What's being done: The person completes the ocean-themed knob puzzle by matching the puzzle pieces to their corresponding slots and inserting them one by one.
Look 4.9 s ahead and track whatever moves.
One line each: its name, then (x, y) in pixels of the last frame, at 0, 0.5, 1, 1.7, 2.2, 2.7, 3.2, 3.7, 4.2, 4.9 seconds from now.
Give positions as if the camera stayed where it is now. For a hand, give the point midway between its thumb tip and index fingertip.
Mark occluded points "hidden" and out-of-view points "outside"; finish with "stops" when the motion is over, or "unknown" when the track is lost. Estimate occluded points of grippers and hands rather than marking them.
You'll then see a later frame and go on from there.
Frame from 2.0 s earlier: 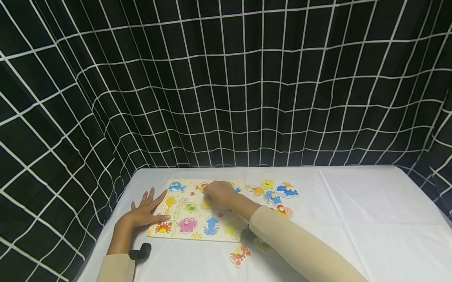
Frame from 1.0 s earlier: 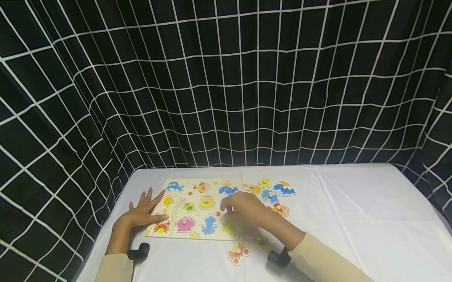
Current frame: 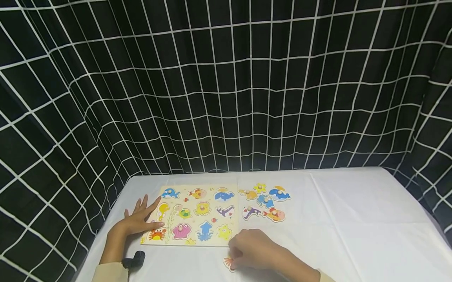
red crab puzzle piece: (231, 262) (232, 262) (230, 264) (231, 266) (227, 264) (226, 265) (214, 256) (190, 244) (174, 240) (156, 235)
right hand: (242, 252) (244, 248) (241, 248) (240, 253) (237, 252) (237, 253) (225, 244) (204, 233) (190, 229) (176, 224)

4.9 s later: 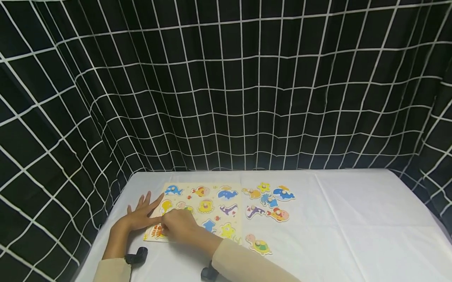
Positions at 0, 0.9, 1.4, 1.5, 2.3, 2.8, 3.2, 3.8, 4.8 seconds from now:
right hand: (179, 222) (175, 219) (177, 219) (176, 219) (195, 226) (216, 229) (239, 225) (262, 220) (265, 236)

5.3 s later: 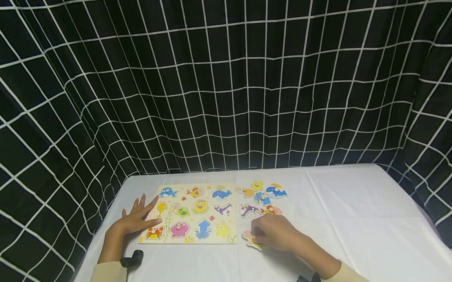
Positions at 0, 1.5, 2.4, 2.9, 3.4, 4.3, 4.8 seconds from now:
green turtle puzzle piece: (252, 240) (253, 241) (240, 232) (218, 224) (200, 215) (181, 211) (179, 209)
right hand: (261, 230) (262, 232) (249, 222) (230, 215) (213, 208) (196, 203) (195, 201)

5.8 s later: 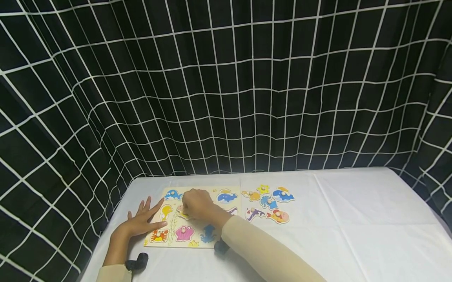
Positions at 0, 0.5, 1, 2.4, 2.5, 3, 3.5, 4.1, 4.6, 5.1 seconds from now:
orange and pink fish puzzle piece: (278, 215) (278, 215) (278, 215) (278, 215) (278, 215) (277, 216) (276, 216) (276, 217) (276, 218) (257, 212)
right hand: (198, 204) (198, 206) (202, 203) (270, 200) (274, 199) (284, 208) (283, 209) (285, 212) (284, 210) (266, 206)

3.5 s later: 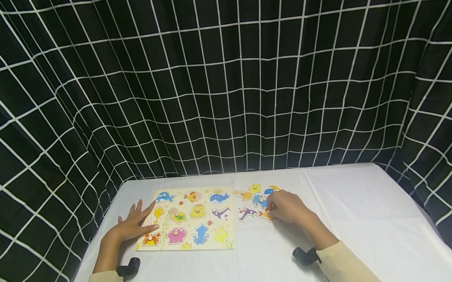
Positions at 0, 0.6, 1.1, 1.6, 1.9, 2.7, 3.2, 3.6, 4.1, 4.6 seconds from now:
orange and pink fish puzzle piece: (268, 215) (268, 216) (268, 216) (248, 211) (230, 209) (197, 199) (192, 196) stops
right hand: (274, 207) (277, 210) (275, 208) (258, 205) (240, 202) (210, 193) (208, 186) (205, 186) stops

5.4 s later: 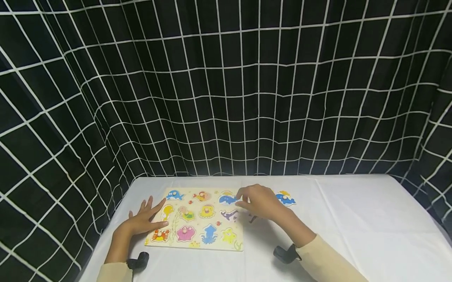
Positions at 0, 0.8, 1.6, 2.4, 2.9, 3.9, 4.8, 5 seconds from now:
blue whale puzzle piece: (285, 198) (285, 198) (285, 198) (284, 198) (283, 197) (283, 198) (281, 192) (279, 191)
right hand: (245, 196) (275, 193) (291, 193) (290, 194) (290, 194) (290, 193) (288, 186) (286, 186)

